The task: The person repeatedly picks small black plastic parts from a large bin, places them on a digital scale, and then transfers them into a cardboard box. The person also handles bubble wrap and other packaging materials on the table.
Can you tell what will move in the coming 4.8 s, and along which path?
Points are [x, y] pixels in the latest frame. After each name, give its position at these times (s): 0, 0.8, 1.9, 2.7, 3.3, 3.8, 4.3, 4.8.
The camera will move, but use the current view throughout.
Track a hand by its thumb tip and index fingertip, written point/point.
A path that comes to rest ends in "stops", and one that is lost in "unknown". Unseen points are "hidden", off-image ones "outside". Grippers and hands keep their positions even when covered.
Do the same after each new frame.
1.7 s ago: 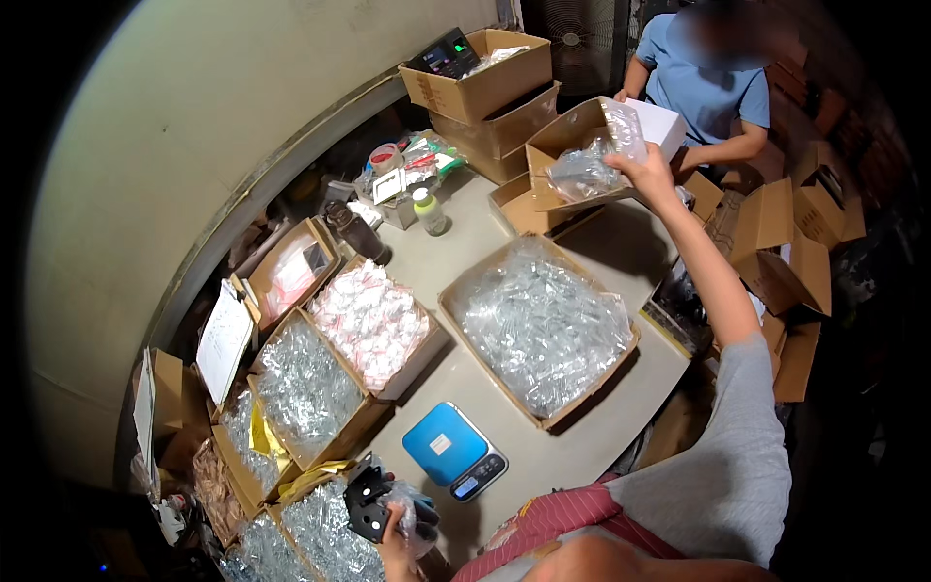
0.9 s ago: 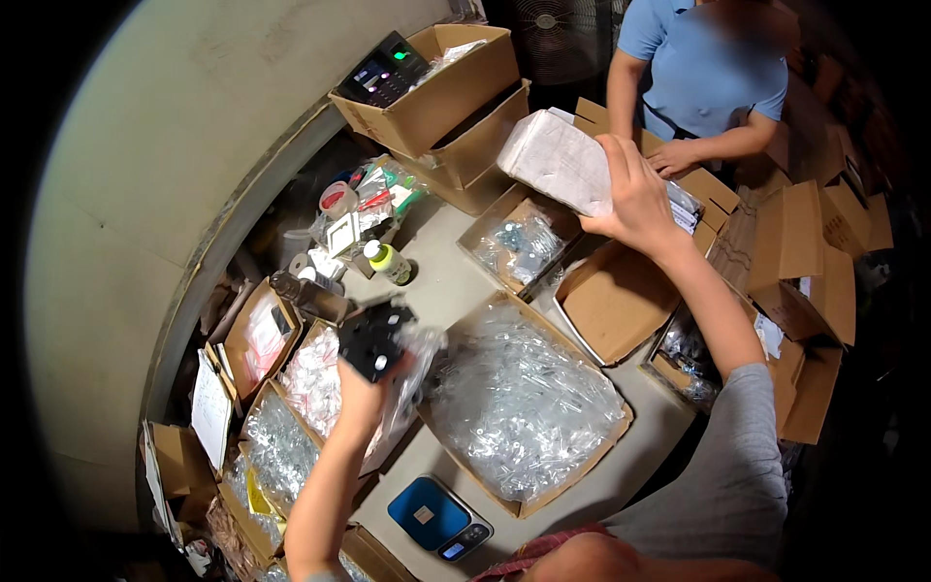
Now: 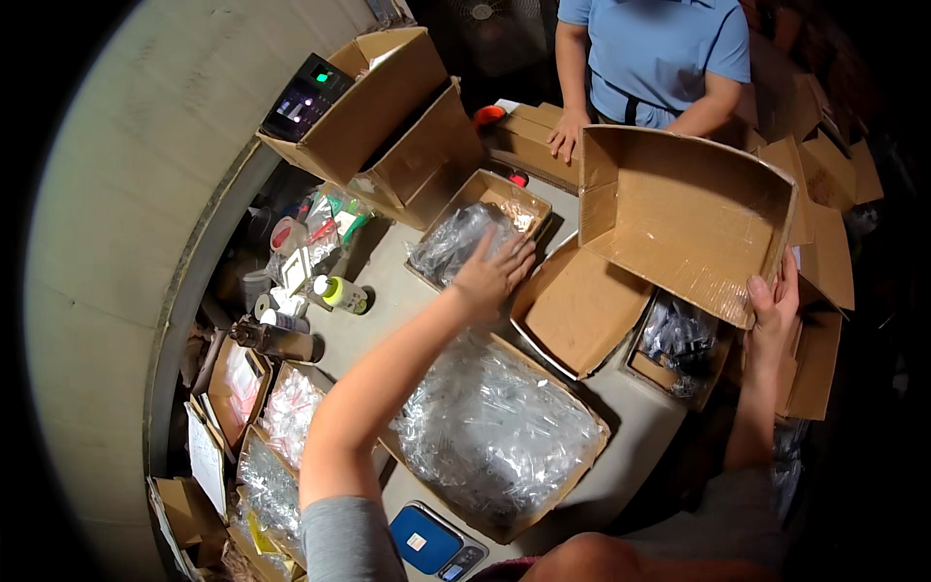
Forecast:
white-sided taped cardboard box: [684, 221] [695, 260] [434, 507] [403, 540] stops
packet of copper parts: hidden hidden hidden hidden [237, 576] [273, 538] [241, 558] [294, 517]
small packets of silver screws: hidden hidden hidden hidden hidden [275, 540] [236, 556] [295, 523]
left hand: [499, 294]/[535, 260] [475, 280]/[467, 270] [302, 420]/[296, 401] outside [230, 575]/[231, 572] [277, 535]/[278, 534] [225, 551]/[231, 544] [309, 525]/[305, 515]
right hand: [755, 278]/[775, 236] [777, 319]/[776, 272] [552, 518]/[536, 445] [503, 456]/[499, 438] [549, 513]/[544, 500] [542, 527]/[536, 513] [526, 542]/[522, 531] [526, 541]/[523, 531]

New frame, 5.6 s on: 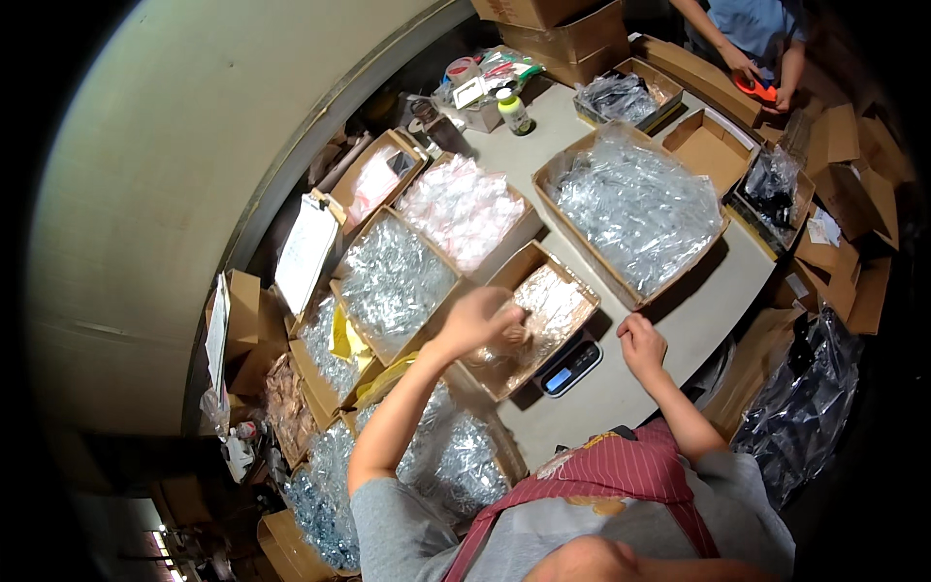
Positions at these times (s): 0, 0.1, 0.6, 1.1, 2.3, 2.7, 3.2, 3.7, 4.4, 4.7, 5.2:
small packets of silver screws: [502, 342] [521, 362] [521, 362] [521, 362] [521, 362] [521, 362] [521, 362] hidden hidden hidden hidden
red-striped packet of white parts: hidden hidden [444, 256] [492, 295] [534, 278] hidden hidden hidden hidden hidden hidden
clear packet of metal hardware: hidden hidden hidden [613, 170] [566, 270] [547, 325] [547, 325] [547, 325] hidden hidden hidden
handful of screw packets: hidden hidden hidden hidden hidden hidden hidden hidden [380, 441] [448, 480] [394, 528]
left hand: [513, 308]/[506, 294] [499, 258]/[496, 252] [442, 232]/[445, 236] [485, 267]/[498, 274] [521, 280]/[530, 275] [441, 243]/[444, 237] [422, 310]/[420, 297] [408, 411]/[382, 397] [384, 430]/[383, 432] [368, 490]/[354, 483] [370, 529]/[361, 522]
right hand: [626, 332]/[624, 334] [625, 334]/[623, 336] [637, 333]/[628, 334] [604, 176]/[601, 163] [554, 270]/[549, 267] [568, 202]/[563, 156] [600, 161]/[601, 156] [536, 276]/[530, 265] [433, 427]/[431, 421] [418, 459]/[414, 451] [375, 509]/[381, 511]

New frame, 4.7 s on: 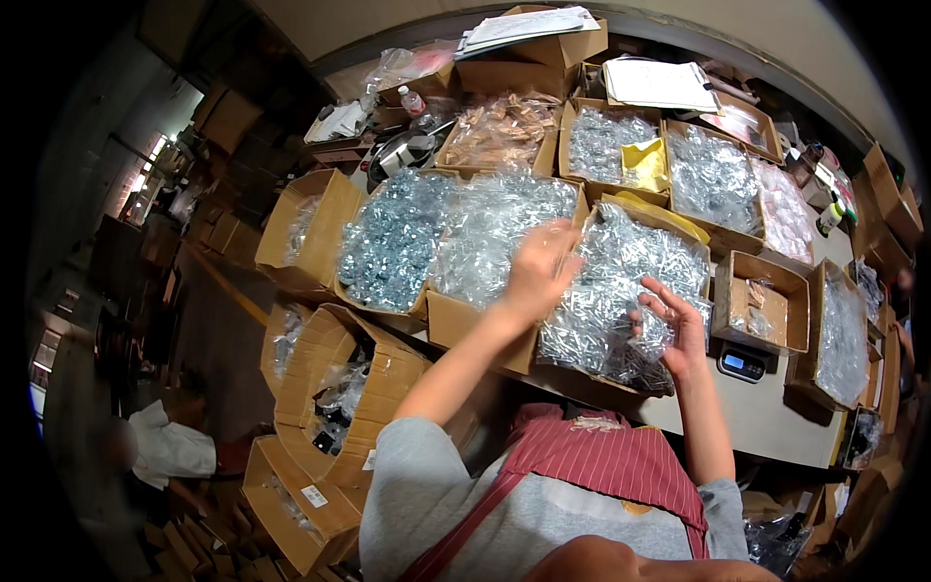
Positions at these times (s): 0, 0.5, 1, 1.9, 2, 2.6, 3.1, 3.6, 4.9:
handful of screw packets: [650, 332] [546, 315] [554, 312] [552, 318] [554, 316] [541, 312] [556, 326] [687, 352] [752, 310]
small clear packet with metal piece: hidden hidden hidden hidden hidden [288, 249] [329, 175] [567, 214] hidden
left hand: [579, 259]/[577, 239] [519, 289]/[517, 274] [383, 261]/[375, 262] [306, 259]/[302, 255] [304, 262]/[299, 258] [268, 244]/[271, 253] [309, 184]/[305, 167] [548, 202]/[554, 178] [395, 353]/[396, 343]
right hand: [667, 290]/[647, 281] [556, 279]/[537, 287] [566, 268]/[553, 282] [552, 292]/[541, 303] [547, 292]/[537, 302] [535, 283]/[524, 290] [544, 299]/[536, 300] [703, 336]/[683, 332] [617, 346]/[605, 336]

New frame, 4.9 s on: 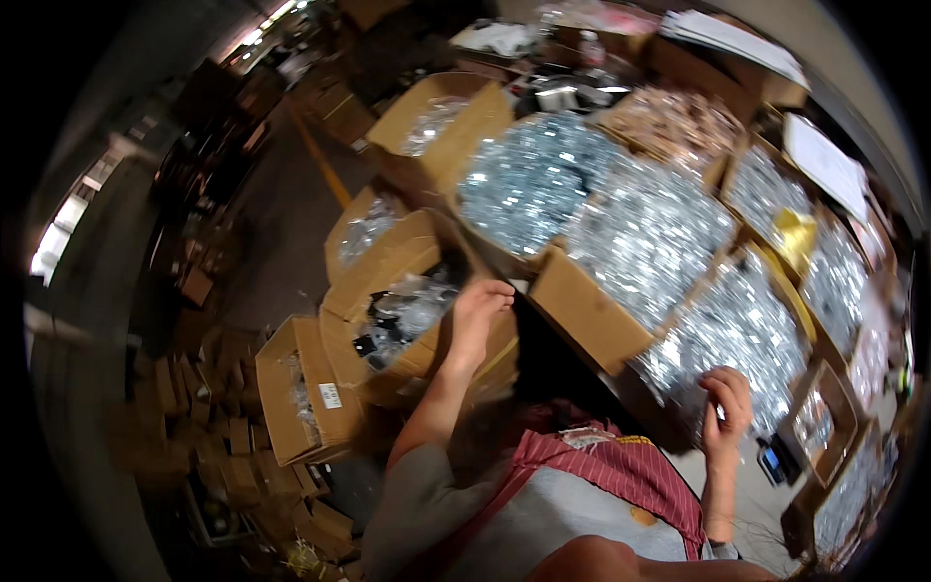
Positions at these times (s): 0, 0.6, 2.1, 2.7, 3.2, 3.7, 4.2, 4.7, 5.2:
long bagged silver part: hidden [378, 232] [737, 419] [830, 411] [830, 411] [830, 411] hidden hidden hidden
left hand: [497, 296]/[502, 287] [391, 217]/[390, 226] [617, 366]/[629, 352] [407, 298]/[405, 292] [429, 312]/[434, 308] [410, 334]/[421, 332] [422, 353]/[437, 344] [448, 353]/[451, 340] [417, 322]/[426, 323]
right hand: [711, 399]/[707, 384] [701, 330]/[705, 318] [741, 431]/[733, 421] [690, 420]/[689, 409] [687, 409]/[691, 408] [692, 411]/[695, 409] [701, 411]/[703, 404] [715, 414]/[715, 407] [718, 421]/[716, 411]

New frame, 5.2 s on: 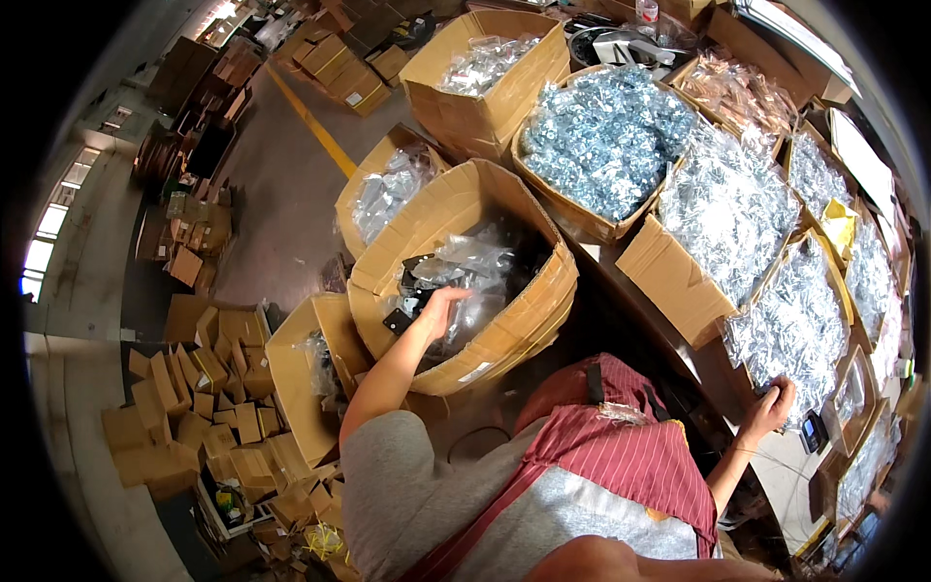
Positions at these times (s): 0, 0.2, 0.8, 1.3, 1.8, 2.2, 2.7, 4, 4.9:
bunch of bagged black legs: [463, 276] [455, 275] [576, 328] [598, 342] [631, 343] [638, 347] [636, 311] [664, 346] [643, 338]
left hand: [465, 289]/[474, 290] [451, 278]/[452, 263] [566, 348]/[568, 280] [591, 326]/[590, 284] [459, 243]/[464, 238] [501, 263]/[495, 256] [525, 306]/[532, 286] [460, 233]/[460, 228] [460, 246]/[458, 244]
right hand: [777, 392]/[776, 383] [778, 391]/[776, 380] [567, 346]/[566, 314] [610, 358]/[596, 315] [635, 362]/[620, 324] [641, 365]/[632, 324] [609, 315]/[607, 271] [667, 340]/[653, 319] [646, 337]/[640, 313]

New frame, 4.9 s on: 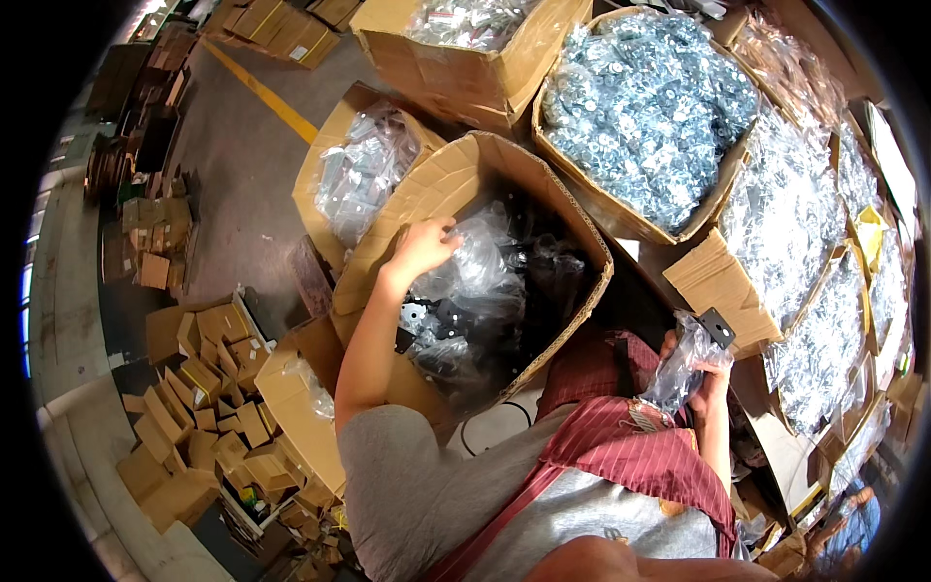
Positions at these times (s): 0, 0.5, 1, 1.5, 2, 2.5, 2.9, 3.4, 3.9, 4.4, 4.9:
bunch of bagged black legs: [688, 359] [691, 359] [692, 360] [701, 371] [718, 395] [753, 417] [797, 455] [820, 490] [817, 476] [813, 476] [837, 481]
single bagged black leg: hidden hidden hidden [476, 257] [603, 372] [695, 411] [764, 422] [819, 473] hidden hidden hidden
left hand: [458, 236]/[453, 232] [459, 207]/[458, 199] [486, 221]/[480, 208] [464, 233]/[466, 226] [610, 357]/[616, 339] [679, 417]/[694, 412] [709, 419]/[724, 414] [803, 454]/[811, 454] [841, 442]/[834, 450] [819, 450]/[826, 440] [852, 471]/[857, 451]
right hand: [693, 364]/[683, 326] [697, 363]/[683, 325] [699, 362]/[687, 323] [709, 374]/[695, 335] [758, 384]/[714, 360] [756, 391]/[747, 384] [824, 434]/[814, 433] [827, 501]/[833, 469] [817, 481]/[826, 458] [818, 479]/[827, 461] [833, 485]/[841, 456]

